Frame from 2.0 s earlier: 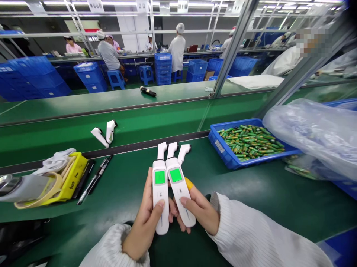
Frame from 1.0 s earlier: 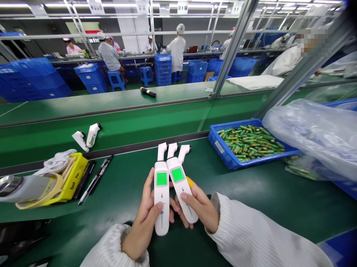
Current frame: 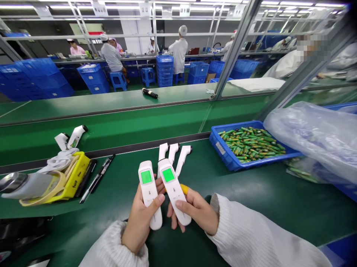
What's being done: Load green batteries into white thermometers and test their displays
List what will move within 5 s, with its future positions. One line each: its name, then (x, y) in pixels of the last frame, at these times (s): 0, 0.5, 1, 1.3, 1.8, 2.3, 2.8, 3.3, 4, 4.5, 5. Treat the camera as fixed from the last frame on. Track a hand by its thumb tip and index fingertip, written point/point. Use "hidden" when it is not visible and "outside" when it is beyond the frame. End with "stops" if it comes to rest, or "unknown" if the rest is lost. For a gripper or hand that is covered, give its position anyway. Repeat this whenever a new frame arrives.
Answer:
white thermometer: (150, 194) (144, 196) (148, 198) (149, 198) (149, 202) (155, 203) (162, 199) (158, 198) (159, 194) hidden (178, 119)
white thermometer: (175, 192) (164, 197) (169, 202) (171, 201) (171, 203) (179, 201) (182, 199) (177, 199) (179, 197) hidden (173, 123)
left hand: (163, 190)/(157, 177) (168, 198)/(155, 182) (170, 199)/(157, 182) (172, 201)/(157, 181) (173, 201)/(159, 183) (163, 197)/(163, 178) (162, 198)/(160, 177) (160, 196)/(158, 175) (157, 191)/(154, 172) (155, 194)/(156, 172) (160, 187)/(164, 174)
right hand: (174, 200)/(170, 209) (169, 213)/(183, 220) (166, 218)/(172, 227) (165, 224)/(170, 230) (164, 228)/(169, 231) (165, 225)/(160, 210) (166, 225)/(161, 213) (168, 213)/(169, 219) (174, 203)/(167, 196) (182, 195)/(170, 178) (182, 129)/(182, 127)

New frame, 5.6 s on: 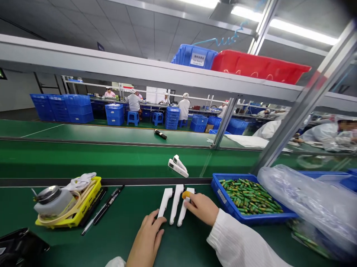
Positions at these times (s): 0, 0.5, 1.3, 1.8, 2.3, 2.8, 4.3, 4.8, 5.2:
white thermometer: (164, 203) (162, 213) (166, 243) (163, 240) (168, 235) (168, 236) (168, 239) (167, 239) (163, 239)
white thermometer: (185, 206) (200, 209) (207, 208) (208, 209) (196, 211) (194, 216) (195, 218) (201, 213) (203, 212)
left hand: (164, 227)/(168, 227) (166, 227)/(154, 203) (170, 224)/(166, 212) (167, 217)/(168, 209) (175, 231)/(159, 204) (175, 233)/(159, 204) (173, 233)/(160, 207) (170, 226)/(162, 205) (168, 223)/(168, 214)
right hand: (185, 200)/(188, 204) (197, 201)/(194, 199) (198, 206)/(197, 214) (197, 209)/(195, 215) (187, 231)/(179, 224) (187, 231)/(179, 229) (185, 231)/(176, 225) (194, 218)/(188, 226) (195, 212)/(192, 232)

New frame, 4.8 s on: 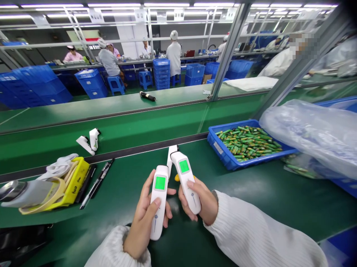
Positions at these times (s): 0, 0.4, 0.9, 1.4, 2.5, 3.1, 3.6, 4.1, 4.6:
white thermometer: (159, 202) (157, 202) (144, 199) (133, 206) (141, 211) (148, 206) (154, 201) (151, 194) (151, 194)
white thermometer: (187, 183) (191, 181) (166, 189) (156, 201) (166, 203) (173, 199) (175, 197) (168, 192) (168, 192)
left hand: (160, 192)/(152, 172) (158, 189)/(161, 178) (160, 192)/(154, 180) (167, 199)/(155, 181) (171, 201)/(161, 186) (163, 199)/(163, 180) (160, 198)/(160, 178) (154, 191)/(153, 175) (155, 191)/(152, 174)
right hand: (186, 178)/(182, 184) (188, 171)/(186, 189) (173, 196)/(165, 196) (169, 211)/(171, 218) (162, 226)/(172, 231) (164, 220)/(162, 216) (166, 223)/(159, 213) (172, 200)/(169, 204) (171, 203)/(168, 197)

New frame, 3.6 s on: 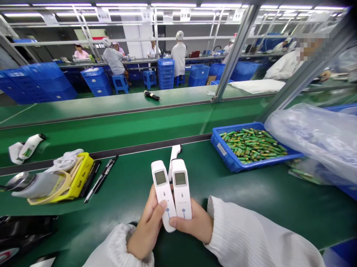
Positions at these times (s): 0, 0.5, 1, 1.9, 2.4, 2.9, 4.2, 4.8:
white thermometer: (163, 195) (159, 189) (159, 189) (148, 167) (178, 121) (166, 124) stops
white thermometer: (182, 194) (176, 187) (177, 187) (150, 190) (174, 126) (161, 129) stops
white thermometer: (173, 158) (173, 158) (173, 158) (164, 171) (159, 177) (156, 179) (155, 195) (157, 192)
left hand: (164, 195)/(163, 176) (158, 188)/(156, 173) (158, 189)/(155, 173) (168, 194)/(172, 177) (160, 189)/(168, 190) (158, 185)/(157, 171) (155, 180)/(154, 172) (160, 189)/(145, 165)
right hand: (169, 221)/(162, 210) (175, 198)/(171, 202) (174, 201)/(171, 195) (180, 182)/(175, 174) (187, 129)/(187, 127) (183, 154)/(180, 146) (186, 178)/(180, 165) (186, 177)/(179, 165)

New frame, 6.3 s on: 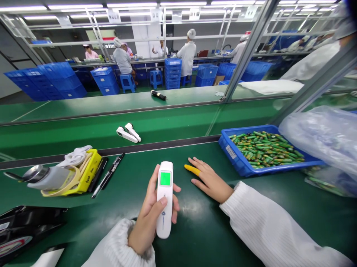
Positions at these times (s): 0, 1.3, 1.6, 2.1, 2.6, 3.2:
white thermometer: (165, 200) (175, 201) (175, 200) (176, 201) (176, 200) (185, 177)
left hand: (167, 191)/(158, 166) (174, 200)/(161, 170) (173, 200)/(160, 170) (173, 199)/(162, 171) (173, 200)/(163, 171) (180, 206)/(179, 181)
right hand: (192, 179)/(185, 167) (174, 224)/(175, 224) (176, 225)/(170, 219) (175, 223)/(172, 222) (175, 222)/(168, 218) (183, 189)/(182, 189)

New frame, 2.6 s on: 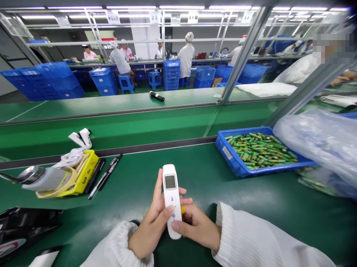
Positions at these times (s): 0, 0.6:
white thermometer: (172, 201) (182, 178)
left hand: (169, 200)/(160, 172) (177, 206)/(176, 181)
right hand: (172, 223)/(165, 218) (180, 189)/(179, 190)

